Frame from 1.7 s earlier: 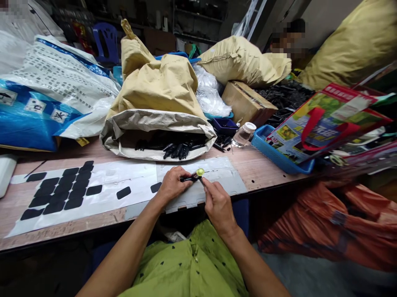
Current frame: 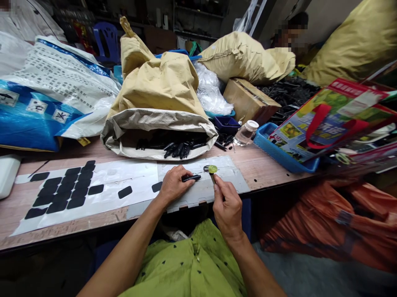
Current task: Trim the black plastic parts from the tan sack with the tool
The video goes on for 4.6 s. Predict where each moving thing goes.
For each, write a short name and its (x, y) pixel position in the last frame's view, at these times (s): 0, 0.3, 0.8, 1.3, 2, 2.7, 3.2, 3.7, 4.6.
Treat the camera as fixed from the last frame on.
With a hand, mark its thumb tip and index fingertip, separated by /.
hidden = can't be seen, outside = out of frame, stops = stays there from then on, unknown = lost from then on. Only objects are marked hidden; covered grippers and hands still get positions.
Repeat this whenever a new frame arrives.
small hammer with yellow-green head: (212, 173) (217, 173) (208, 176) (208, 173) (205, 177) (202, 178) (204, 176) (225, 164) (227, 161)
left hand: (192, 180)/(192, 177) (192, 182)/(193, 177) (191, 182)/(192, 178) (193, 181)/(193, 179) (193, 182)/(193, 181) (191, 182)/(192, 170) (191, 182)/(194, 174) (190, 182)/(194, 177) (186, 225)/(189, 221)
right hand: (217, 186)/(212, 174) (221, 186)/(217, 174) (215, 188)/(209, 177) (216, 186)/(209, 175) (213, 190)/(205, 179) (210, 190)/(203, 179) (212, 189)/(205, 178) (232, 173)/(228, 165) (231, 169)/(229, 162)

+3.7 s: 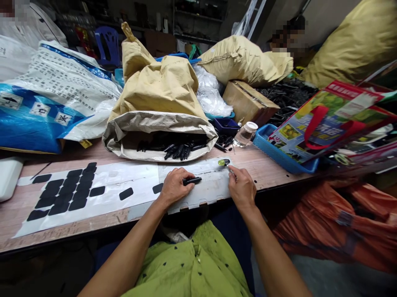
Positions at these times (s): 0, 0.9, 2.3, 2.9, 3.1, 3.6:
small hammer with yellow-green head: (226, 165) (227, 162) (227, 163) (208, 171) (198, 175) (198, 176)
left hand: (191, 183)/(195, 178) (187, 227)/(190, 223) (189, 176)/(189, 174) (188, 182)/(189, 178) stops
right hand: (232, 174)/(229, 166) (232, 170)/(230, 163) (231, 171)/(230, 164) (215, 180)/(210, 171) (205, 187)/(198, 177) (208, 186)/(201, 178)

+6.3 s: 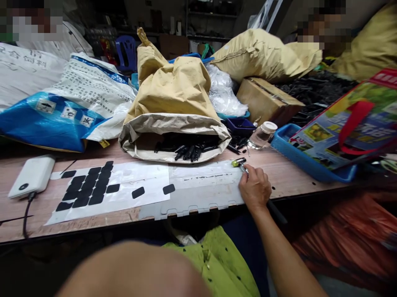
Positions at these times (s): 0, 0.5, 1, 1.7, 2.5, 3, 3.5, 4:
small hammer with yellow-green head: (241, 165) (242, 164) (241, 164) (244, 164) (205, 177) (224, 169) (239, 160) (239, 160)
black plastic part: hidden hidden (159, 142) (199, 179) (196, 179) (199, 179) (200, 178) (209, 234)
right hand: (247, 173)/(246, 166) (247, 173)/(246, 166) (247, 173)/(246, 166) (249, 173)/(247, 165) (217, 187)/(209, 178) (232, 179)/(227, 170) (244, 167)/(243, 161) (244, 167)/(243, 161)

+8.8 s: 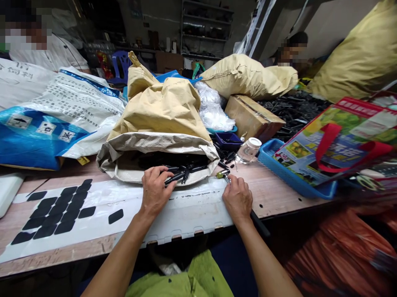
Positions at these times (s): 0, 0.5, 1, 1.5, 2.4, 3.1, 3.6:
small hammer with yellow-green head: (225, 176) (225, 175) (225, 184) (195, 204) (206, 198) (196, 198) (229, 178)
black plastic part: (175, 177) (186, 200) (186, 202) stops
left hand: (175, 180)/(174, 177) (185, 202)/(185, 198) (188, 204)/(188, 200) (187, 206)/(189, 202) stops
right hand: (230, 184)/(229, 178) (230, 184)/(229, 177) (231, 196)/(228, 186) (208, 216)/(198, 202) (213, 213)/(207, 200) (205, 213)/(198, 200) (236, 186)/(233, 179)

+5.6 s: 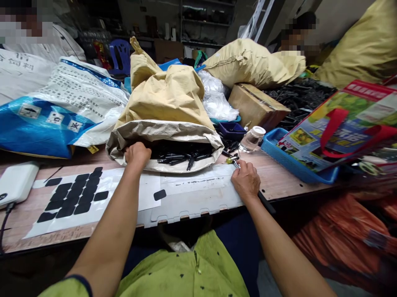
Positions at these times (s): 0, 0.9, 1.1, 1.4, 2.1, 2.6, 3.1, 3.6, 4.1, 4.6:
small hammer with yellow-green head: (234, 162) (223, 168) (200, 183) (194, 187) (232, 168) (232, 164) stops
black plastic part: hidden (190, 188) (191, 187) (187, 188) (189, 188) (201, 220) hidden hidden hidden hidden
black plastic part: hidden hidden hidden hidden hidden hidden (190, 164) (190, 164) (188, 167) (189, 187)
left hand: (152, 151)/(148, 152) (193, 191)/(192, 187) (192, 192)/(193, 187) (192, 192)/(192, 188) (191, 192)/(191, 188) (202, 222)/(202, 218) unknown
right hand: (238, 169)/(238, 162) (228, 179)/(225, 171) (208, 194)/(202, 184) (204, 196)/(197, 187) (238, 177)/(235, 170) (238, 172)/(236, 165) stops

